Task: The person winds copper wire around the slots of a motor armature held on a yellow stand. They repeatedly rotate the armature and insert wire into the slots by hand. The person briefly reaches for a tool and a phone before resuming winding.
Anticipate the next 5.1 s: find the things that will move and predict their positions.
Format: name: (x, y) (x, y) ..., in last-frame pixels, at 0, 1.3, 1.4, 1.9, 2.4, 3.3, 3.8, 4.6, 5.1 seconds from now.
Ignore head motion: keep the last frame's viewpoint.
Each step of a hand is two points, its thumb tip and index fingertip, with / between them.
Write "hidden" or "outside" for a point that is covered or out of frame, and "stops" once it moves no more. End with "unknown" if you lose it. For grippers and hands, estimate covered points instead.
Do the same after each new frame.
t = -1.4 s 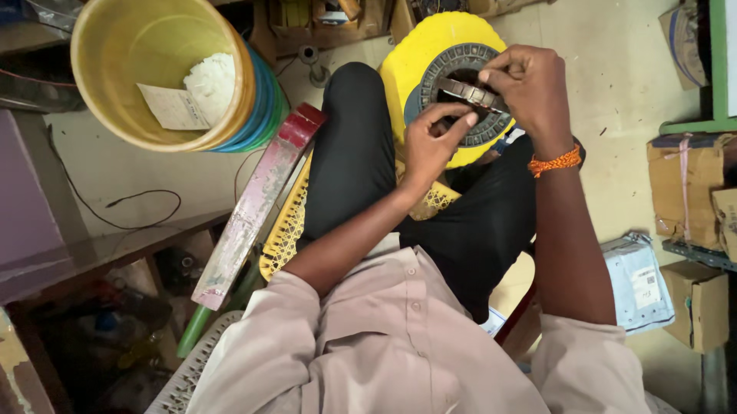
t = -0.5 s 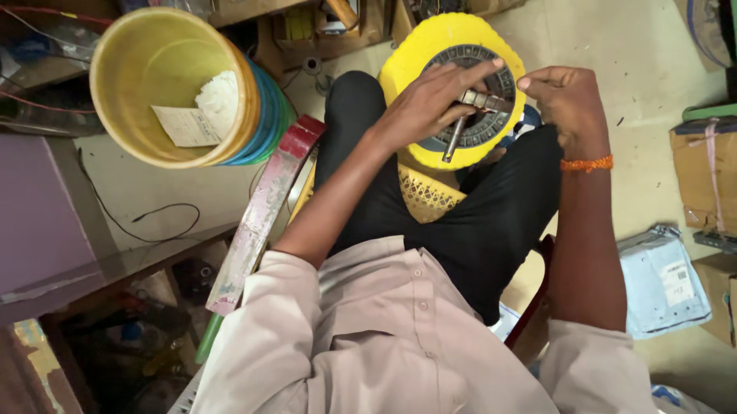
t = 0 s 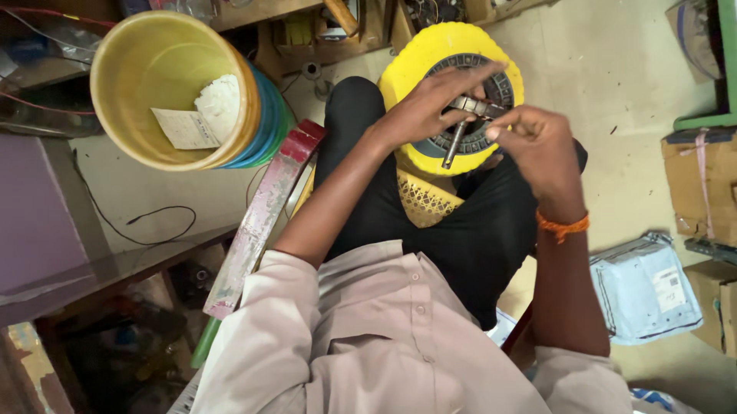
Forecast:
left hand: (469, 123)/(499, 64) (457, 121)/(453, 120) (457, 116)/(455, 117) (469, 115)/(461, 107) (480, 126)/(509, 62) (468, 139)/(463, 131) (466, 116)/(467, 116) (478, 123)/(496, 68) (465, 136)/(473, 132)
right hand: (490, 133)/(490, 130) (485, 88)/(491, 90) (479, 79)/(487, 81) (512, 91)/(513, 88) (520, 112)/(517, 111) (502, 138)/(507, 137) (489, 80)/(492, 79) (511, 121)/(509, 118) (476, 163)/(480, 156)

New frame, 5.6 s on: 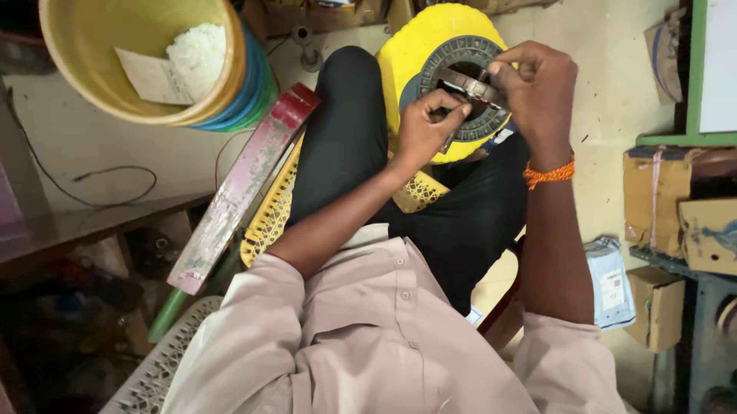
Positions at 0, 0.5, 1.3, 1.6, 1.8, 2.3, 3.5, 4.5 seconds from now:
left hand: (467, 107)/(464, 112) (480, 114)/(498, 80) (476, 110)/(504, 82) (465, 119)/(469, 116) (468, 123)/(464, 116) (471, 99)/(465, 99) (462, 111)/(488, 109) (466, 108)/(463, 113)
right hand: (498, 67)/(500, 65) (537, 95)/(535, 96) (471, 138)/(474, 132) (480, 145)/(483, 141) (492, 100)/(497, 96) (509, 76)/(512, 74) (472, 135)/(478, 131) (504, 74)/(508, 73)

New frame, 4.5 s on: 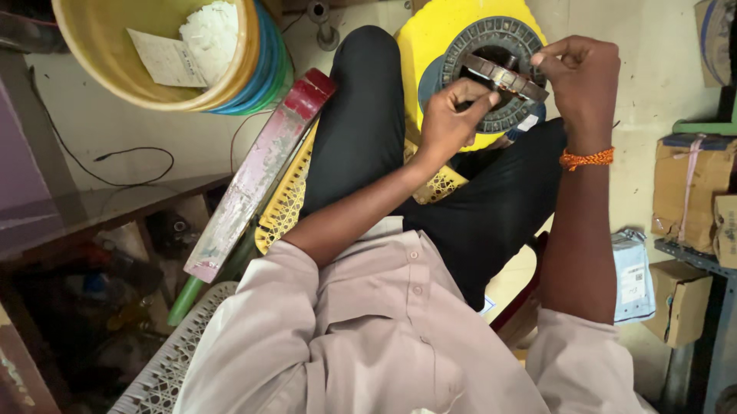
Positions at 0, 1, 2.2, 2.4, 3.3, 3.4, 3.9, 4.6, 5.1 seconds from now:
left hand: (495, 96)/(490, 101) (503, 97)/(538, 66) (504, 102)/(512, 78) (507, 99)/(552, 51) (489, 118)/(486, 112) (494, 116)/(488, 109) (497, 92)/(491, 90) (510, 105)/(556, 39) (485, 121)/(496, 117)
right hand: (539, 59)/(543, 57) (493, 134)/(498, 132) (562, 72)/(562, 73) (587, 70)/(586, 73) (517, 145)/(520, 135) (532, 119)/(536, 112) (531, 57)/(533, 55) (536, 112)/(538, 112) (511, 156)/(515, 150)

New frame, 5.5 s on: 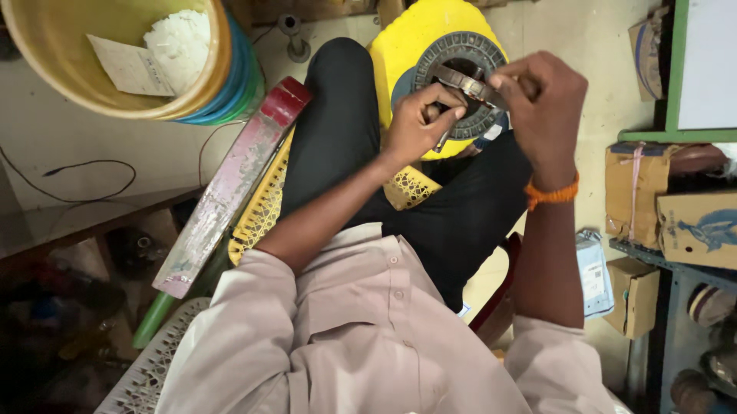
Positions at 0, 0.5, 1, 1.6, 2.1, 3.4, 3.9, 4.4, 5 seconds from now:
left hand: (461, 112)/(457, 109) (466, 103)/(464, 88) (474, 113)/(515, 57) (453, 126)/(461, 120) (456, 110)/(453, 113) (471, 108)/(508, 64) (463, 124)/(457, 116) (465, 102)/(460, 107) (475, 112)/(513, 49)
right hand: (498, 79)/(505, 78) (512, 78)/(514, 77) (509, 103)/(508, 102) (468, 154)/(474, 149) (496, 61)/(500, 62) (468, 138)/(469, 133) (493, 129)/(497, 123) (497, 75)/(500, 75) (514, 102)/(513, 103)

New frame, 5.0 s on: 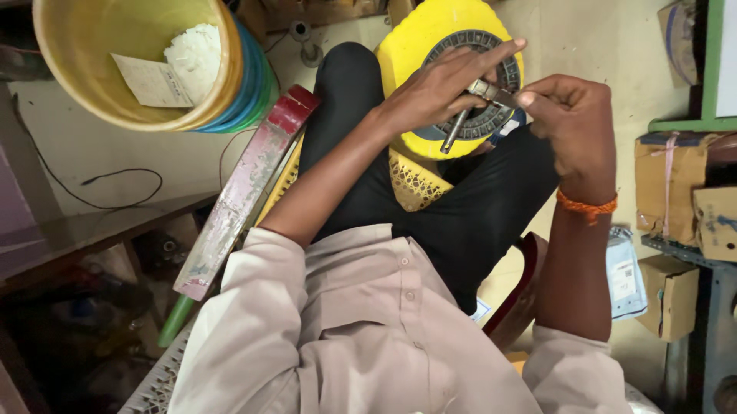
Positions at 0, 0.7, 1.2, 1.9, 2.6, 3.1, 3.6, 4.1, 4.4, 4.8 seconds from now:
left hand: (484, 110)/(519, 44) (481, 103)/(508, 65) (480, 102)/(509, 57) (482, 104)/(512, 42) (472, 126)/(469, 117) (470, 100)/(468, 111) (489, 103)/(512, 57) (483, 106)/(527, 32) (470, 110)/(499, 102) (468, 122)/(470, 113)
right hand: (524, 98)/(522, 99) (503, 113)/(506, 114) (499, 114)/(501, 115) (496, 119)/(500, 122) (507, 122)/(513, 120) (502, 60)/(505, 59) (550, 78)/(551, 81) (507, 113)/(510, 112) (482, 140)/(488, 140) (499, 150)/(501, 142)

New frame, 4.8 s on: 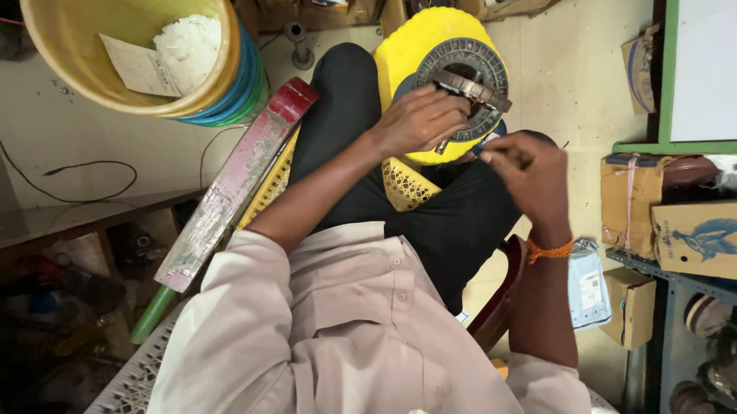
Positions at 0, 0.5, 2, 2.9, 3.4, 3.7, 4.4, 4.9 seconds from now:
left hand: (459, 127)/(461, 117) (464, 106)/(460, 110) (455, 126)/(460, 122) (469, 104)/(465, 100) (480, 108)/(520, 53) (476, 105)/(523, 51) (458, 127)/(454, 120) (472, 109)/(469, 115)
right hand: (489, 153)/(490, 145) (494, 74)/(496, 72) (483, 149)/(488, 145) (510, 86)/(511, 88) (509, 105)/(509, 106) (490, 125)/(495, 127) (500, 125)/(507, 123) (498, 67)/(500, 66)

